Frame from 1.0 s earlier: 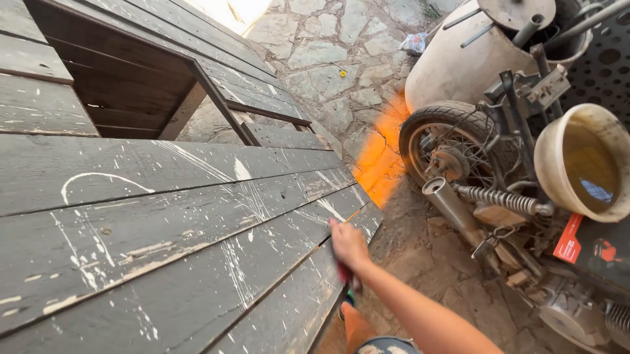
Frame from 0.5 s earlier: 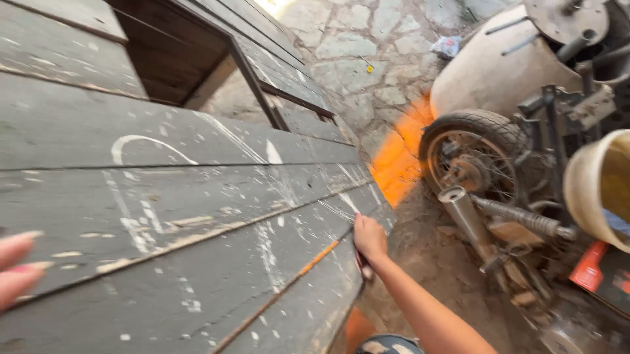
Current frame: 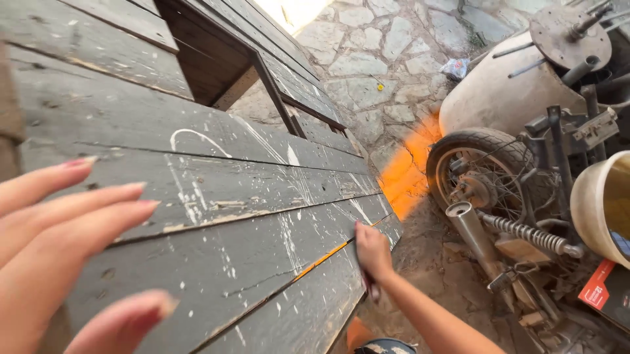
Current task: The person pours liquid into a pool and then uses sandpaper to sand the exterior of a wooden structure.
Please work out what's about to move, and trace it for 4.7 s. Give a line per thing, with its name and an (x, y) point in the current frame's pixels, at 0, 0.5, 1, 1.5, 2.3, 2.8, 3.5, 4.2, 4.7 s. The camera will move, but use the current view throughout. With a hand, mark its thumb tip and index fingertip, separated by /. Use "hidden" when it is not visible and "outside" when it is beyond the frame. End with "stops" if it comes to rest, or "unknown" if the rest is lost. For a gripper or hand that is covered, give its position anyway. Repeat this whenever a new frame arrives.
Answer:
dark red sandpaper: (367, 278) (355, 310) (309, 316) (263, 347) (309, 306) (322, 283) (348, 265) (360, 271) (361, 267)
right hand: (357, 227)/(361, 249) (338, 256)/(353, 279) (307, 282)/(326, 308) (262, 331)/(282, 343) (310, 288)/(323, 314) (320, 279)/(331, 302) (344, 240)/(349, 263) (355, 228)/(358, 247) (352, 223)/(359, 243)

